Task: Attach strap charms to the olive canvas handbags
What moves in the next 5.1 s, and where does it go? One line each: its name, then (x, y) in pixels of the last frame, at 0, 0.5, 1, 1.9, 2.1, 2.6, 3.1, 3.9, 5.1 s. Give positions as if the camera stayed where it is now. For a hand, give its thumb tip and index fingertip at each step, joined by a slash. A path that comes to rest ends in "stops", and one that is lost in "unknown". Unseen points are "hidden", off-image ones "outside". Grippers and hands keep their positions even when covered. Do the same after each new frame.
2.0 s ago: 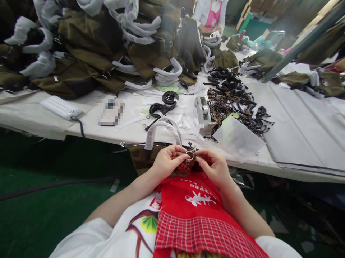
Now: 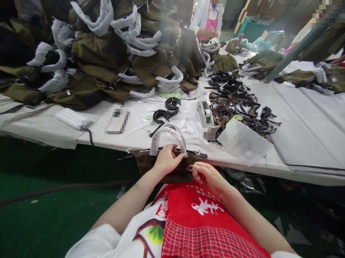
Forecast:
olive canvas handbag with white-wrapped handles: (164, 163) (164, 162) (166, 164) (168, 166) (166, 167) (164, 171) (171, 171) (166, 178) (166, 174)
leopard-print charm with metal ring: (190, 169) hidden hidden (181, 168) (181, 168) hidden hidden hidden hidden
left hand: (185, 154)/(180, 149) (185, 148)/(182, 147) (181, 158)/(181, 164) (164, 187)/(164, 190) (136, 147)/(138, 147) (153, 161)/(156, 162) (156, 162)/(161, 157) (158, 171)/(160, 169) (151, 160)/(158, 154)
right hand: (193, 166)/(196, 175) (182, 158)/(183, 162) (184, 159)/(187, 163) (202, 143)/(201, 142) (184, 137)/(182, 145) (162, 170)/(158, 162) (162, 193)/(158, 197) (169, 169)/(171, 168) (166, 178)/(160, 174)

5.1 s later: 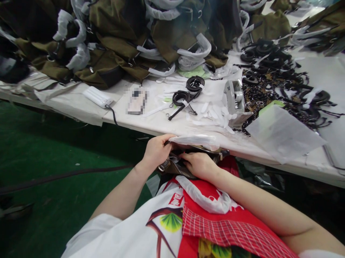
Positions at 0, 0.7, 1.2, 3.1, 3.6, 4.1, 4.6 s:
olive canvas handbag with white-wrapped handles: (186, 159) (187, 166) (184, 163) (190, 91) stops
olive canvas handbag with white-wrapped handles: hidden hidden hidden (89, 62) (88, 60) (74, 61) (195, 160)
left hand: (171, 144)/(178, 139) (190, 154)/(184, 161) (182, 150)/(180, 156) (146, 72)/(144, 69) (142, 42)/(137, 36) outside (163, 156)/(165, 155)
right hand: (185, 163)/(179, 158) (189, 154)/(186, 159) (184, 158)/(182, 160) (222, 117)/(221, 112) unknown

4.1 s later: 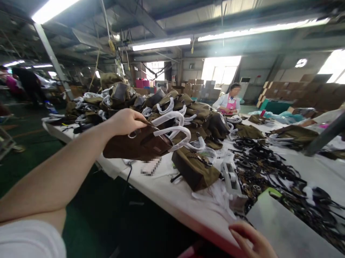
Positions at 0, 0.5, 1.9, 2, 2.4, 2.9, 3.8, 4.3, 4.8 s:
olive canvas handbag with white-wrapped handles: (137, 143) (191, 240) (201, 256) (199, 256) (189, 248) (190, 251) (184, 246) (168, 238) (165, 236)
left hand: (146, 127)/(146, 125) (162, 223)/(163, 224) (191, 224)/(191, 220) (191, 224)/(190, 221) (182, 223)/(185, 217) (184, 221)/(185, 218) (175, 226)/(180, 228) (162, 227)/(166, 228) (160, 226)/(164, 228)
right hand: (230, 233)/(228, 232) (228, 239)/(226, 234) (174, 250)/(173, 252) (174, 251)/outside (202, 239)/(202, 247) (182, 253)/(181, 248) (195, 183)/(192, 187) (172, 166)/(174, 166) unknown

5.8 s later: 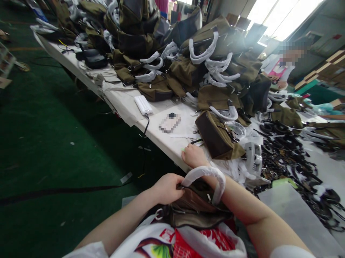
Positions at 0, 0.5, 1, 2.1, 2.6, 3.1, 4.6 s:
olive canvas handbag with white-wrapped handles: (194, 206) (200, 203) (201, 201) (211, 213) (224, 218) (222, 217) (230, 205)
small yellow-green sticker sheet: (184, 150) (225, 137) hidden hidden hidden hidden hidden
left hand: (185, 191)/(188, 194) (190, 189)/(194, 187) (205, 186)/(204, 179) (215, 200)/(210, 189) (209, 202)/(221, 194) (210, 207)/(213, 199) (217, 185)/(214, 184)
right hand: (183, 152)/(186, 153) (226, 145)/(219, 140) (202, 199)/(200, 203) (192, 212)/(188, 214) (213, 198)/(211, 208) (213, 202)/(215, 214) outside

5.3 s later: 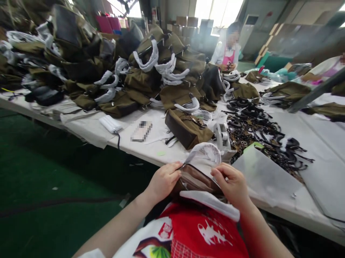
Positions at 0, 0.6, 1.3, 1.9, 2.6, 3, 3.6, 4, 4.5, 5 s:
olive canvas handbag with white-wrapped handles: (197, 184) (191, 190) (192, 189) (185, 183) (186, 186) (183, 186) (188, 194) stops
thin white tag string: hidden hidden hidden (181, 170) (171, 175) (171, 184) (169, 190) hidden hidden hidden
left hand: (180, 174)/(182, 174) (183, 180)/(186, 182) (183, 179)/(187, 180) (175, 171)/(177, 174) (170, 168)/(172, 172) (167, 176)/(174, 178) (163, 188)/(169, 185) (163, 189)/(168, 186) (166, 190)/(170, 182) (163, 187)/(169, 184)
right hand: (213, 169)/(213, 177) (186, 169)/(185, 174) (200, 177)/(191, 169) (190, 175)/(189, 178) (174, 176)/(173, 179) (174, 177)/(171, 180) (171, 187)/(167, 187) (169, 189)/(165, 189) (171, 187)/(170, 186) (175, 187)/(172, 189)

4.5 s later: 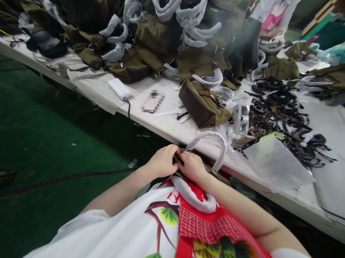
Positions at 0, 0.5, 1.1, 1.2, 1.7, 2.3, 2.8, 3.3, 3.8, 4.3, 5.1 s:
left hand: (176, 162)/(180, 156) (173, 159)/(178, 157) (176, 158)/(175, 159) (176, 155)/(175, 158) (175, 155)/(175, 156) (171, 157)/(179, 159) (172, 156)/(176, 156) (173, 155)/(173, 157) (174, 155)/(175, 157) (172, 148)/(173, 152) (189, 145)/(188, 148)
right hand: (180, 161)/(178, 159) (183, 161)/(181, 162) (183, 161)/(180, 163) (182, 161)/(180, 163) (182, 161)/(179, 161) (176, 162)/(178, 160) (178, 160)/(178, 162) (178, 162)/(179, 164) (181, 163)/(181, 163) (184, 162)/(183, 162) (183, 154)/(180, 156)

